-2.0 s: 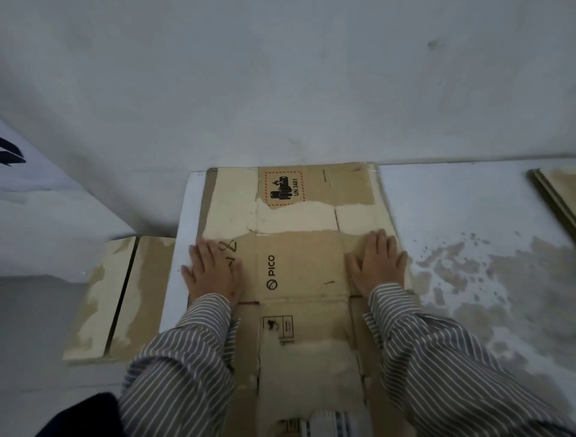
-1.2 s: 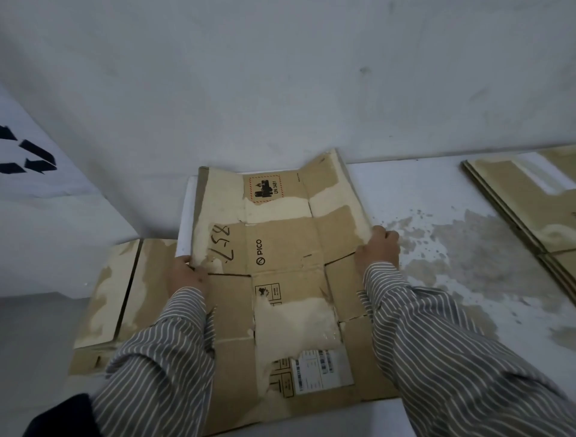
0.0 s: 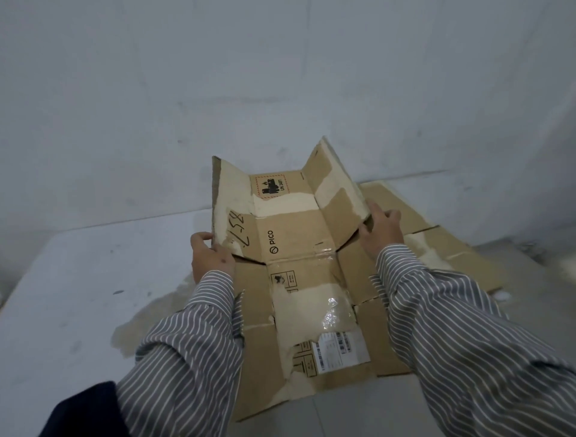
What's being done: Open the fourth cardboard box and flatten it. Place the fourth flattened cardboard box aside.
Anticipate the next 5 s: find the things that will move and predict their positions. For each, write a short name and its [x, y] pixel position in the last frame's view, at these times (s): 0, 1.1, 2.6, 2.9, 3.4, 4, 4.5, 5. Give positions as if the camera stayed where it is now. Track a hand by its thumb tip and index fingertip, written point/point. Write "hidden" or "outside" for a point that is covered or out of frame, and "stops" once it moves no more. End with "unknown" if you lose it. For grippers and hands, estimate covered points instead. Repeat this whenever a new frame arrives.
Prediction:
flattened PICO cardboard box marked 257: [301, 266] [394, 229] [354, 236] stops
left hand: [209, 243]/[208, 237] [333, 226]/[325, 230] [225, 305]/[197, 293] outside outside outside outside outside
right hand: [366, 223]/[368, 197] [429, 207]/[427, 195] [276, 265]/[264, 252] [119, 355]/[110, 333] outside outside outside outside

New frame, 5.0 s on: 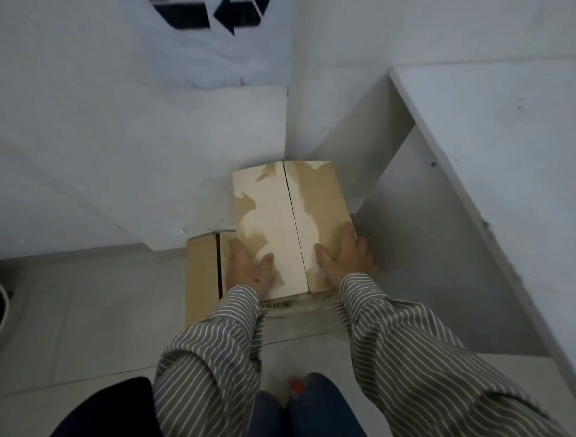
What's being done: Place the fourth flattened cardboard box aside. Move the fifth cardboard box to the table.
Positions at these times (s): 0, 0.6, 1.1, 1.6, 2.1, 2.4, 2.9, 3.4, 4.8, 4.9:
taped cardboard box with torn patches: [293, 232] [365, 35] outside outside outside outside outside outside outside outside
left hand: [272, 252]/[241, 237] [287, 67]/[202, 30] outside outside outside outside outside outside outside outside
right hand: [317, 244]/[349, 223] [454, 75]/[535, 34] outside outside outside outside outside outside outside outside

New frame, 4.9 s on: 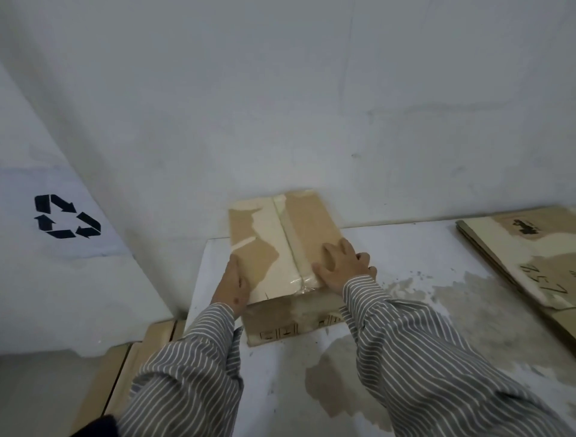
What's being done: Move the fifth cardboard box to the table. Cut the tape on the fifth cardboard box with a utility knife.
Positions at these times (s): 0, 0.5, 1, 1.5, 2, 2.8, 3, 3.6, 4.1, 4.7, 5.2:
taped cardboard box with torn patches: [288, 259] [292, 258] [291, 256] [300, 269] [299, 291] [296, 286] [295, 287] [294, 292] [295, 295] [298, 296] [299, 300]
green utility knife: [426, 389] [426, 389] [440, 388] [419, 306] [308, 218] [286, 216] [283, 215] [284, 216] [287, 222] [294, 235] [300, 250]
left hand: [242, 275]/[235, 254] [319, 272]/[304, 246] [317, 272]/[303, 248] [330, 291]/[314, 261] [284, 250]/[276, 228] [286, 242]/[276, 220] [285, 241]/[276, 220] [285, 242]/[276, 221] [286, 243]/[276, 222] [286, 244]/[276, 222] [283, 246]/[277, 230]
right hand: [312, 261]/[324, 243] [424, 324]/[420, 314] [435, 385]/[442, 367] [421, 315]/[422, 305] [311, 223]/[309, 223] [287, 219]/[287, 214] [287, 219]/[287, 216] [291, 221]/[292, 222] [291, 222]/[295, 228] [295, 238]/[297, 238] [305, 252]/[304, 249]

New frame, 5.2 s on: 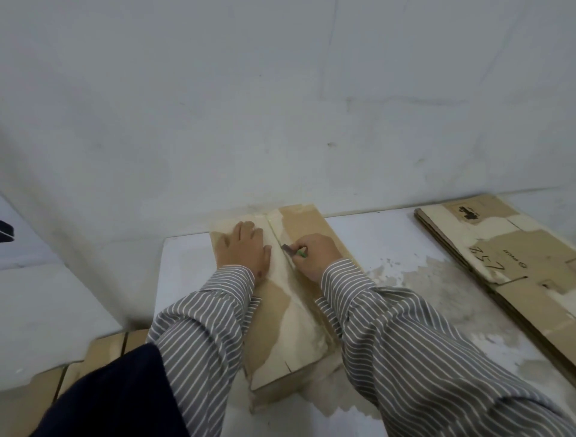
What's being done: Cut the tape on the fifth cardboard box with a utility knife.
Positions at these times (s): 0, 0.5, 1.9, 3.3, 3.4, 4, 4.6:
green utility knife: [295, 250] [287, 243] stops
left hand: [268, 245]/[258, 227] [277, 269]/[263, 243] stops
right hand: [294, 251]/[291, 247] [286, 241]/[283, 239] [283, 239]/[281, 232] [285, 240]/[280, 234] [284, 242]/[281, 239] [285, 243]/[284, 241] [286, 245]/[283, 243]

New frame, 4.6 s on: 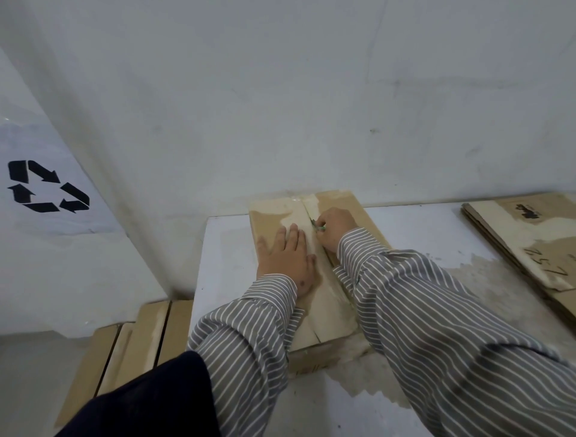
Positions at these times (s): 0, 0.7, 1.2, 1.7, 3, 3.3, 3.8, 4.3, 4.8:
taped cardboard box with torn patches: [317, 278] [320, 277] [326, 283] [338, 286] [339, 293] [338, 293] [341, 293] stops
green utility knife: [318, 225] [333, 249] [354, 280] [369, 305] [385, 334] [373, 337] [385, 333] [397, 329] [421, 302]
left hand: [311, 250]/[301, 225] [311, 251]/[300, 225] [314, 254]/[308, 229] [332, 294]/[318, 260] [326, 305]/[317, 274] stops
right hand: [321, 227]/[318, 226] [328, 246]/[326, 246] [347, 281]/[342, 278] [363, 307]/[355, 301] [371, 333]/[367, 327] [369, 324]/[371, 325] [382, 323]/[394, 329] [397, 318]/[408, 325] [423, 301]/[430, 306]

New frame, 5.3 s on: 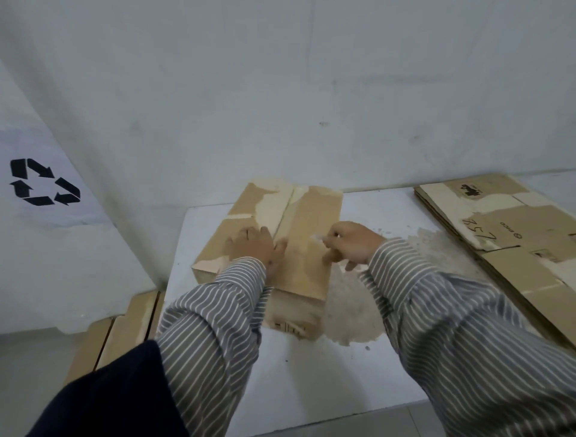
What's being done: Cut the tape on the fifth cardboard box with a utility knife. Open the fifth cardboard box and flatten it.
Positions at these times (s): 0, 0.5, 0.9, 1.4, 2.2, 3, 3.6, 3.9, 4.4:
taped cardboard box with torn patches: [279, 250] [262, 250] [250, 257] [247, 255] [248, 257] [247, 261] [273, 230] [271, 228] [266, 233]
green utility knife: [324, 238] [336, 209] [333, 216] [320, 218] [323, 222] [360, 244] [369, 291] hidden hidden
left hand: [283, 237]/[261, 230] [257, 260]/[249, 227] [313, 225]/[300, 200] [319, 237]/[302, 211] [319, 238]/[302, 211] [327, 235]/[301, 212] [311, 272]/[322, 231] [290, 261]/[292, 230] [281, 262]/[264, 226]
right hand: [322, 236]/[328, 248] [332, 205]/[335, 213] [331, 213]/[335, 222] [315, 215]/[323, 219] [318, 221]/[326, 224] [360, 245]/[360, 251] [382, 261]/[383, 261] [314, 241]/[316, 211] [301, 251]/[294, 229]

